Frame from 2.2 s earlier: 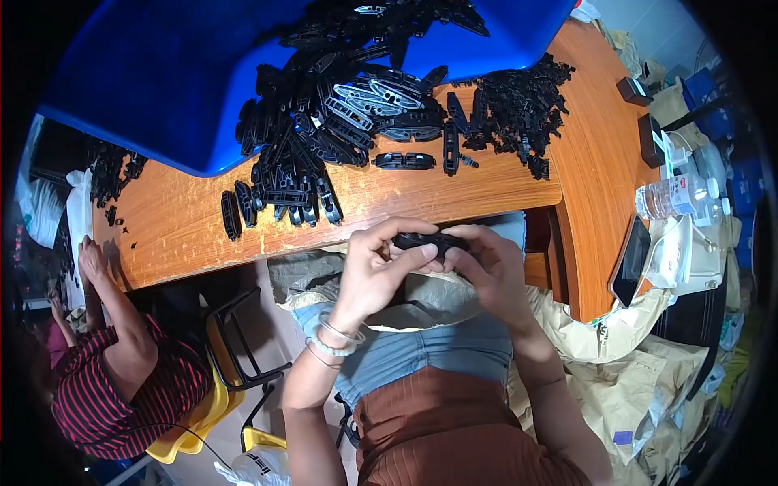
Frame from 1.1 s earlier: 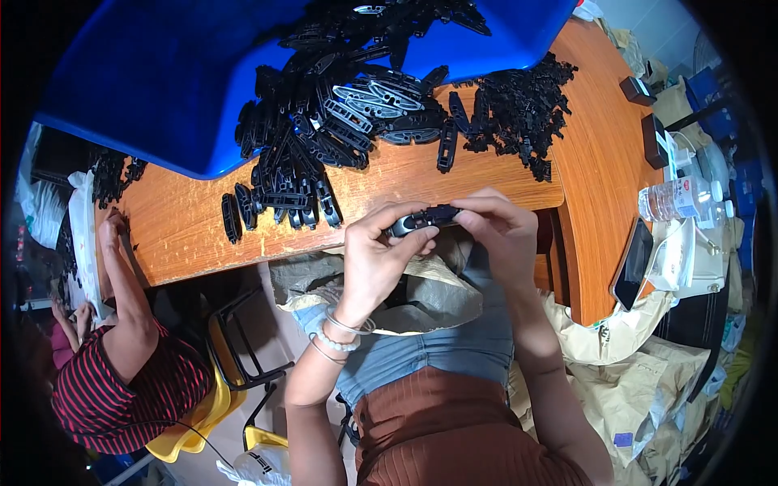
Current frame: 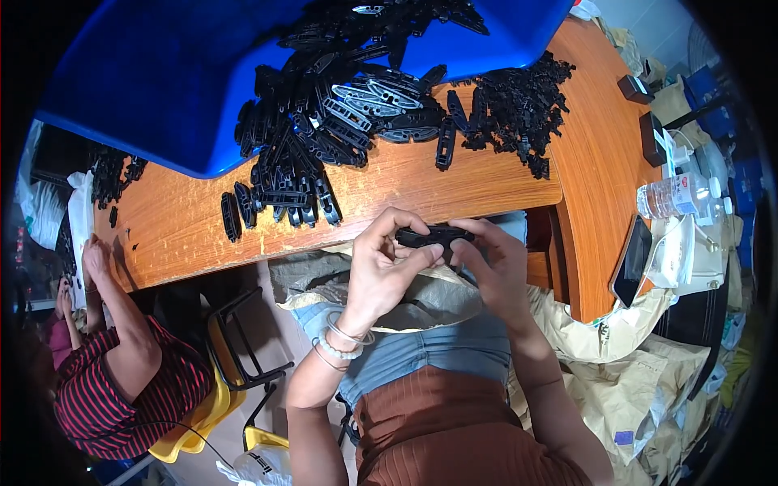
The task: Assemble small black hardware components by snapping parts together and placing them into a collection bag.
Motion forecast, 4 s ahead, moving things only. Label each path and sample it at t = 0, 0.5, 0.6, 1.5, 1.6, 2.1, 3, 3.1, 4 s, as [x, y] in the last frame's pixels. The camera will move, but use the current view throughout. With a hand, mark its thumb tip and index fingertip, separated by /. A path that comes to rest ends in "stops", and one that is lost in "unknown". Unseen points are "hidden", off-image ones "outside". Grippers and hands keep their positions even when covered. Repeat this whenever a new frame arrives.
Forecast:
black oblong plastic housing: [445, 143] [445, 143] [445, 143] [451, 146] [438, 167] [414, 191] [431, 212] [424, 227] [419, 264]
small black plastic clip: hidden hidden hidden hidden [468, 169] [464, 161] [443, 216] hidden hidden
left hand: [430, 249]/[421, 232] [427, 248]/[418, 233] [427, 249]/[417, 232] [449, 166]/[444, 145] [431, 191]/[427, 174] [416, 203]/[406, 187] [429, 226]/[422, 199] [435, 221]/[425, 191] [384, 211]/[393, 209]
right hand: [454, 248]/[449, 226] [442, 250]/[437, 228] [441, 250]/[436, 228] [473, 164]/[472, 153] [466, 185]/[463, 175] [476, 156]/[470, 146] [455, 217]/[448, 207] [453, 222]/[446, 214] [442, 265]/[434, 250]

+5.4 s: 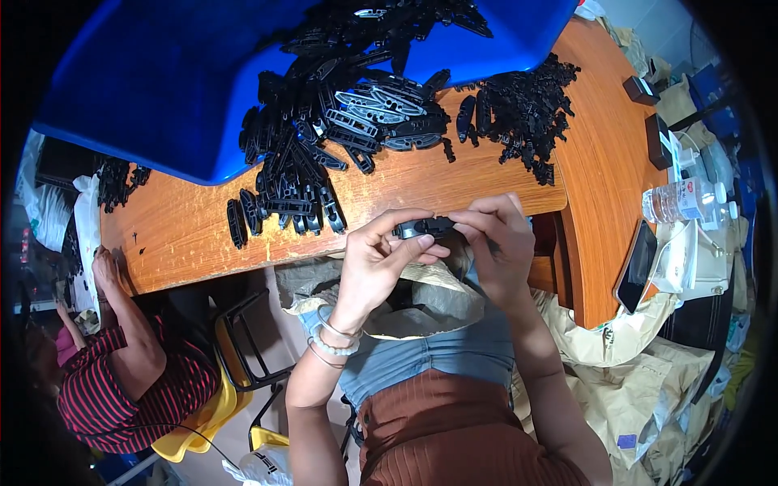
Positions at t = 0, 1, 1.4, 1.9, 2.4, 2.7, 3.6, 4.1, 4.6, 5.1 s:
black oblong plastic housing: hidden hidden [406, 186] [423, 225] [420, 240] hidden hidden hidden hidden hidden
black oblong plastic housing: [359, 156] [359, 156] [359, 156] [359, 156] [359, 156] [355, 149] [413, 215] [419, 228] [411, 290] hidden
black oblong plastic housing: [412, 142] [412, 142] [412, 142] [412, 142] [412, 142] [412, 142] [412, 142] [412, 142] [412, 142] [422, 154]
small black plastic clip: [449, 149] [450, 148] [465, 177] [440, 220] hidden hidden hidden hidden hidden hidden
small black plastic clip: hidden hidden hidden hidden hidden hidden [446, 202] [432, 220] hidden hidden
left hand: [431, 242]/[431, 216] [349, 151]/[355, 133] [405, 195]/[394, 165] [434, 239]/[428, 218] [416, 244]/[423, 234] [363, 175]/[365, 161] [410, 228]/[402, 210] [421, 239]/[413, 220] [395, 286]/[399, 270] [408, 166]/[417, 145]
right hand: [466, 225]/[458, 215] [455, 154]/[461, 150] [473, 188]/[467, 177] [454, 223]/[455, 214] [440, 253]/[432, 231] [452, 214]/[448, 209] [460, 211]/[452, 201] [450, 227]/[449, 218] [445, 272]/[438, 261] [501, 134]/[501, 115]

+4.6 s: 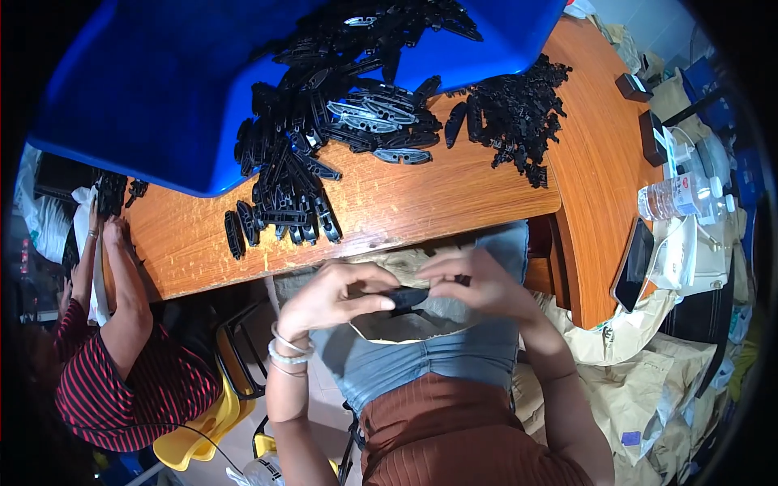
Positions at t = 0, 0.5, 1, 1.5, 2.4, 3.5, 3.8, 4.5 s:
black oblong plastic housing: [402, 156] [412, 163] [387, 186] [391, 209] [406, 247] hidden hidden hidden
black oblong plastic housing: [288, 217] [288, 217] [288, 217] [288, 217] [288, 217] [294, 221] [381, 258] [380, 266]
small black plastic clip: hidden hidden hidden hidden hidden [425, 207] [399, 252] hidden
left hand: [390, 293]/[393, 278] [400, 174]/[408, 153] [387, 198]/[379, 184] [395, 216]/[382, 206] [415, 254]/[413, 234] [305, 231]/[294, 213] [393, 267]/[388, 245] [393, 275]/[390, 255]
right hand: [439, 278]/[431, 268] [492, 138]/[491, 119] [483, 182]/[486, 171] [455, 183]/[461, 180] [438, 233]/[437, 228] [434, 211]/[437, 204] [424, 255]/[418, 243] [416, 268]/[415, 252]

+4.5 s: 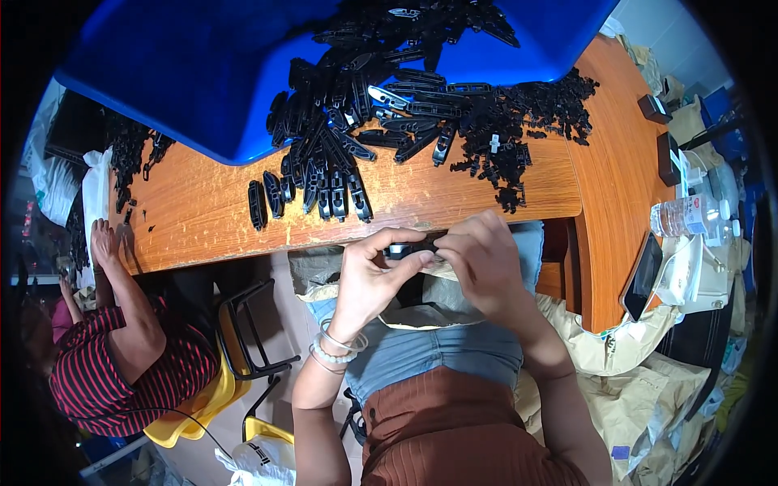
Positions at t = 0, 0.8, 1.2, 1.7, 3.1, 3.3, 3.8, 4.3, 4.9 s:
black oblong plastic housing: [360, 198] [363, 193] [408, 219] [426, 236] hidden hidden hidden hidden hidden
black oblong plastic housing: [339, 196] [339, 196] [339, 196] [339, 196] [393, 208] [416, 230] [414, 237] [413, 259] hidden
black oblong plastic housing: [325, 196] [325, 196] [325, 196] [325, 196] [325, 196] [325, 196] [325, 196] [325, 196] [356, 192]
small black plastic clip: hidden hidden [452, 200] [437, 231] hidden hidden hidden hidden hidden
small black plastic clip: hidden hidden hidden hidden [430, 200] [428, 227] [425, 232] hidden hidden
left hand: [420, 259]/[419, 239] [372, 203]/[349, 211] [403, 230]/[393, 216] [427, 248]/[423, 228] [409, 231]/[383, 204] [427, 250]/[408, 200] [421, 248]/[418, 230] [408, 263]/[413, 253] [349, 210]/[337, 203]
right hand: [446, 253]/[447, 237] [455, 166]/[457, 158] [462, 190]/[450, 179] [456, 234]/[451, 220] [444, 207]/[437, 197] [441, 225]/[435, 217] [443, 232]/[443, 225] [437, 269]/[426, 249] [492, 181]/[499, 175]

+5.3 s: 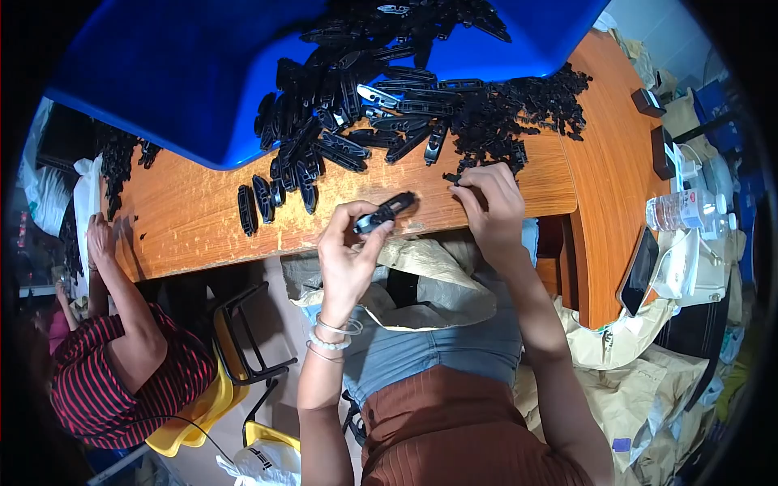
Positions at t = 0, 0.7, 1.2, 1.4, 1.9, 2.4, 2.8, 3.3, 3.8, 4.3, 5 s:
black oblong plastic housing: [384, 213] [399, 241] hidden hidden hidden hidden hidden hidden hidden hidden hidden
black oblong plastic housing: hidden hidden hidden hidden [358, 188] [376, 203] [412, 225] [428, 251] [406, 252] [400, 254] hidden
small black plastic clip: [455, 179] [410, 233] hidden hidden hidden hidden hidden hidden hidden hidden hidden
small black plastic clip: hidden hidden hidden hidden [487, 188] [475, 190] [440, 214] [417, 219] [417, 245] hidden hidden
left hand: [384, 225]/[373, 212] [406, 251]/[396, 234] [308, 219]/[283, 195] [315, 206]/[287, 175] [378, 197]/[345, 179] [367, 215]/[366, 200] [408, 240]/[400, 215] [419, 251]/[415, 225] [417, 261]/[412, 239] [414, 262]/[412, 245] [307, 205]/[301, 195]
right hand: [461, 186]/[465, 183] [428, 242]/[421, 221] [436, 277]/[425, 265] [492, 222]/[490, 210] [496, 199]/[496, 188] [490, 201]/[483, 198] [457, 223]/[446, 223] [438, 229]/[427, 227] [440, 255]/[425, 253] [437, 259]/[426, 251] [446, 272]/[440, 261]

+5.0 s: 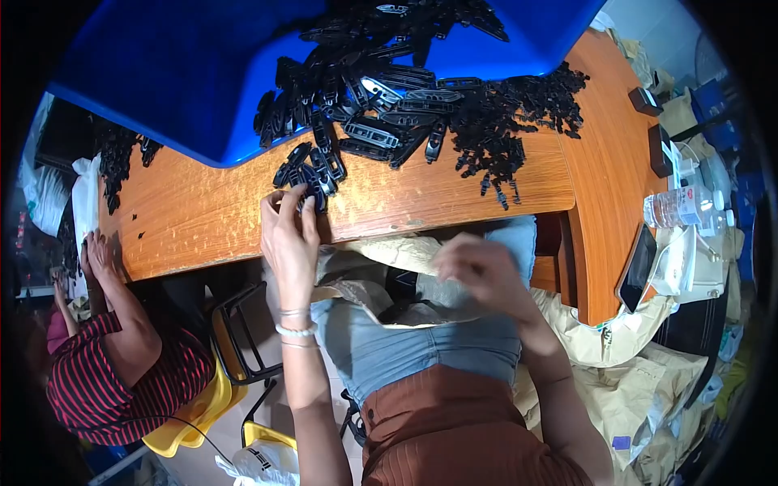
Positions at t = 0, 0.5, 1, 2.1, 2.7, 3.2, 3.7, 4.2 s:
black oblong plastic housing: [299, 192] [291, 197] [425, 253] hidden hidden hidden hidden hidden
black oblong plastic housing: [292, 165] [292, 165] [292, 165] [284, 163] [418, 225] [430, 259] stops
small black plastic clip: hidden [488, 186] [444, 247] hidden hidden hidden hidden hidden
small black plastic clip: hidden hidden [516, 192] [516, 192] [477, 220] [443, 256] hidden hidden
left hand: [307, 202]/[301, 192] [310, 218]/[300, 199] [434, 264]/[436, 241] [275, 174]/[266, 161] [403, 242]/[403, 219] [430, 273]/[430, 245] [438, 277]/[436, 245] [425, 270]/[427, 254]
right hand: [447, 268]/[440, 257] [499, 193]/[497, 185] [460, 246]/[455, 239] [473, 241]/[473, 234] [487, 227]/[491, 222] [461, 262]/[460, 253] [458, 264]/[452, 254] [446, 275]/[440, 247]

